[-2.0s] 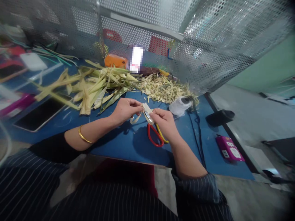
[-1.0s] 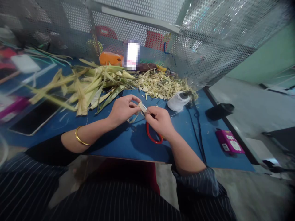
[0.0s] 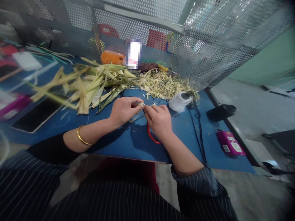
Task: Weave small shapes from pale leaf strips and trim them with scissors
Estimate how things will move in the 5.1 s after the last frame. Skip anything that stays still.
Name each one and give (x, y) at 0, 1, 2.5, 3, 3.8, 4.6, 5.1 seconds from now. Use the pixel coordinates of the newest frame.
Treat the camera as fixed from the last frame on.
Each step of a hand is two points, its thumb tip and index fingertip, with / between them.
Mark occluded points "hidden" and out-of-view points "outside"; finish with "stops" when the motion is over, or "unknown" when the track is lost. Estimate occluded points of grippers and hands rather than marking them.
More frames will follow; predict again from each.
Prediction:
pale woven leaf strip piece: (142, 106) (145, 110) (149, 125) (149, 124) (143, 107) (147, 107) (146, 108)
left hand: (142, 106)/(143, 103) (143, 111)/(147, 110) (147, 125)/(155, 125) (147, 128)/(156, 127) (147, 107)/(146, 105) stops
right hand: (145, 110)/(143, 110) (146, 108)/(146, 105) (156, 100)/(158, 105) (170, 94)/(169, 100) (152, 106)/(152, 105) (154, 105)/(147, 101) (147, 110)/(146, 108)

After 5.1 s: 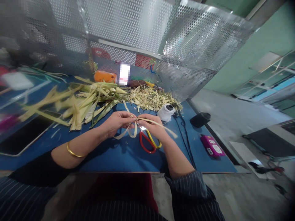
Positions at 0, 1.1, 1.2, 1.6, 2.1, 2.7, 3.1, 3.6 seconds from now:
pale woven leaf strip piece: (136, 120) (136, 119) (137, 119) (136, 121) (136, 123) (137, 130) (133, 120) (132, 120)
left hand: (138, 119)/(136, 119) (138, 118)/(136, 119) (138, 118)/(136, 119) (138, 119)/(138, 118) (139, 124)/(138, 124) (140, 138)/(144, 139) (135, 119)/(135, 118) (135, 119)/(136, 115)
right hand: (138, 122)/(136, 120) (137, 119)/(137, 118) (138, 118)/(138, 118) (138, 121)/(137, 117) (144, 113)/(144, 122) (135, 120)/(135, 125) (134, 130)/(129, 126) (133, 134)/(129, 135)

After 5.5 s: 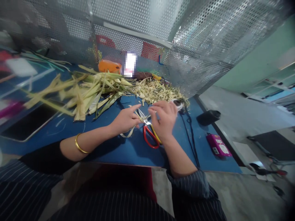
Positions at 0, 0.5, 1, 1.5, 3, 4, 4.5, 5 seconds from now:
pale woven leaf strip piece: hidden (143, 120) (139, 113) (140, 113) (139, 114) (139, 119) (138, 111) (138, 111)
right hand: (151, 110)/(151, 107) (144, 114)/(145, 116) (152, 109)/(151, 113) (139, 115)/(140, 121) (142, 116)/(141, 123) (151, 110)/(150, 115) (145, 114)/(144, 119) (136, 117)/(138, 124)

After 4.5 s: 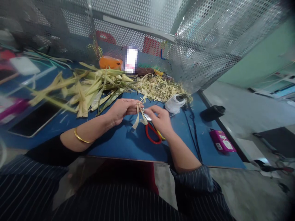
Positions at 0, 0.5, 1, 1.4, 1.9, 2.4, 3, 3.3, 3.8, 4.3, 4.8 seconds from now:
pale woven leaf strip piece: (139, 107) (140, 107) (141, 108) (143, 115) (145, 117) (143, 119) (140, 118) (139, 110) (139, 108) stops
left hand: (141, 102)/(142, 104) (144, 105)/(141, 103) (143, 105)/(143, 104) (144, 117)/(147, 114) (148, 118)/(147, 116) (148, 118)/(146, 120) (148, 114)/(145, 116) (143, 104)/(142, 105) (143, 105)/(143, 104) (143, 107)/(145, 106) (142, 104)/(143, 104)
right hand: (146, 110)/(146, 115) (138, 113)/(140, 120) (144, 111)/(144, 116) (151, 105)/(148, 110) (147, 109)/(148, 111) (148, 108)/(146, 110) (149, 109)/(147, 110) (139, 113)/(140, 119) (136, 115)/(136, 126) (146, 111)/(143, 107) (148, 107)/(145, 110)

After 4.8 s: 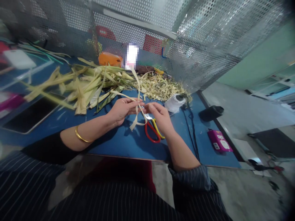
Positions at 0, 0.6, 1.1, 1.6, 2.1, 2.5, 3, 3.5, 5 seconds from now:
pale woven leaf strip piece: (139, 104) (141, 115) (137, 113) (137, 107) (135, 107) (135, 107) (133, 106) (137, 109) (143, 113)
left hand: (141, 102)/(142, 102) (142, 119)/(144, 123) (142, 110)/(140, 115) (139, 103)/(141, 106) unknown
right hand: (148, 105)/(144, 108) (143, 110)/(143, 107) (140, 117)/(137, 118) (138, 114)/(141, 113) (139, 118)/(136, 117) (142, 119)/(135, 117) (135, 124)/(134, 118) (134, 120)/(130, 120) (151, 108)/(147, 109)

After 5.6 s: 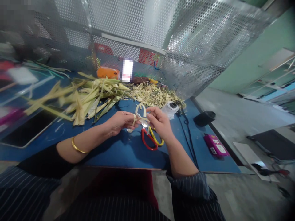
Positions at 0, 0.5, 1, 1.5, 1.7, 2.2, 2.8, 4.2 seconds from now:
pale woven leaf strip piece: (138, 117) (137, 122) (138, 120) (138, 128) (138, 128) (141, 123) (141, 120) (140, 119)
left hand: (141, 119)/(141, 120) (141, 123)/(141, 125) (142, 125)/(140, 126) (143, 130)/(141, 131) (143, 131)/(139, 133) (143, 125)/(144, 125) (143, 122)/(142, 124) (139, 122)/(140, 108)
right hand: (146, 115)/(144, 114) (143, 120)/(140, 121) (140, 118)/(139, 121) (139, 123)/(138, 125) (138, 123)/(137, 126) (143, 117)/(142, 120) (157, 108)/(153, 111) (141, 118)/(141, 119)

